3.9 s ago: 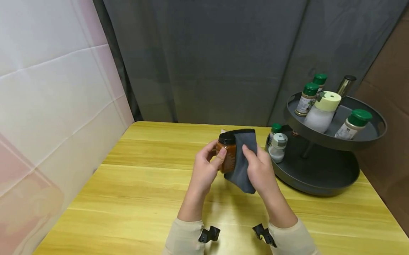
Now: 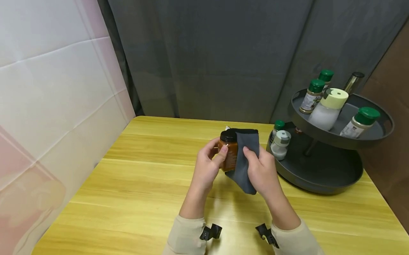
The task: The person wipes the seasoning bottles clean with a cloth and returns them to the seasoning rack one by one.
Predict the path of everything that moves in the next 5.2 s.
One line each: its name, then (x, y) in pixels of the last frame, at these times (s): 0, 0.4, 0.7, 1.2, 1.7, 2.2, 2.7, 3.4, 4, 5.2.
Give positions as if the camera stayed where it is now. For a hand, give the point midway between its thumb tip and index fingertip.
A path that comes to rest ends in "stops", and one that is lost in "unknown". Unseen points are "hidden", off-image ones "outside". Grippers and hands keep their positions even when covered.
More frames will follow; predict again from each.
orange spice bottle with black cap: (229, 150) (211, 147) (219, 149) (225, 147) (231, 151) stops
dark gray cloth: (243, 160) (241, 173) (246, 159) (239, 170) (246, 155) (245, 155) (243, 162) (243, 158) (243, 160) (243, 165)
left hand: (219, 142) (198, 133) (215, 142) (221, 140) (225, 144) stops
right hand: (233, 147) (231, 159) (241, 146) (229, 155) (234, 148) (234, 147) (231, 148) (232, 146) (232, 148) (232, 151)

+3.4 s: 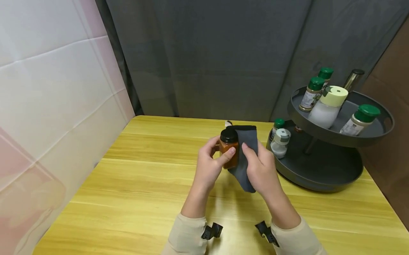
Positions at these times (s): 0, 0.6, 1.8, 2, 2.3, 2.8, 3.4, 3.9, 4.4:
dark gray cloth: (243, 157) (242, 159) (242, 164) (243, 160) (238, 172) (237, 170) (236, 170) (238, 164) (245, 152)
right hand: (231, 145) (231, 147) (232, 150) (231, 150) (229, 153) (227, 153) (227, 152) (226, 150) (232, 146)

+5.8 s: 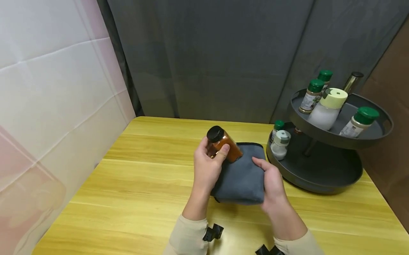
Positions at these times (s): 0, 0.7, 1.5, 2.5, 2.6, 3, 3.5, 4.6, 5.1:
dark gray cloth: (240, 174) (246, 166) (240, 170) (246, 163) (243, 165) (246, 164) (245, 168) stops
right hand: (245, 154) (253, 150) (242, 152) (248, 147) (243, 149) (247, 146) (242, 149) (246, 148) (242, 150)

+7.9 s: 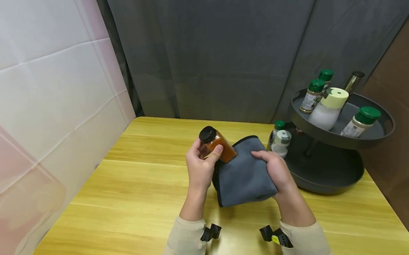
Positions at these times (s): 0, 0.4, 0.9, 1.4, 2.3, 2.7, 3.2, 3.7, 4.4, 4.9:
dark gray cloth: (244, 172) (245, 170) (242, 168) (243, 166) (247, 169) (241, 174) (251, 177) (249, 178) (261, 173) (244, 181)
left hand: (212, 140) (217, 141) (217, 140) (218, 139) (213, 140) (214, 139) (207, 140) (205, 138) stops
right hand: (240, 152) (242, 150) (239, 150) (240, 149) (244, 148) (237, 154) (245, 159) (244, 160) (260, 154) (242, 162)

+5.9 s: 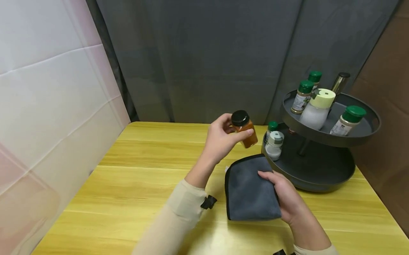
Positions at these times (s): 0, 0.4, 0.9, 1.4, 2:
orange spice bottle with black cap: (245, 129) (274, 139) (288, 153) (288, 156) (285, 158)
dark gray cloth: (251, 189) (266, 200) (273, 204) (273, 205) hidden
left hand: (238, 127) (268, 137) (280, 153) (279, 158) unknown
right hand: (246, 167) (258, 176) (266, 180) (267, 180) unknown

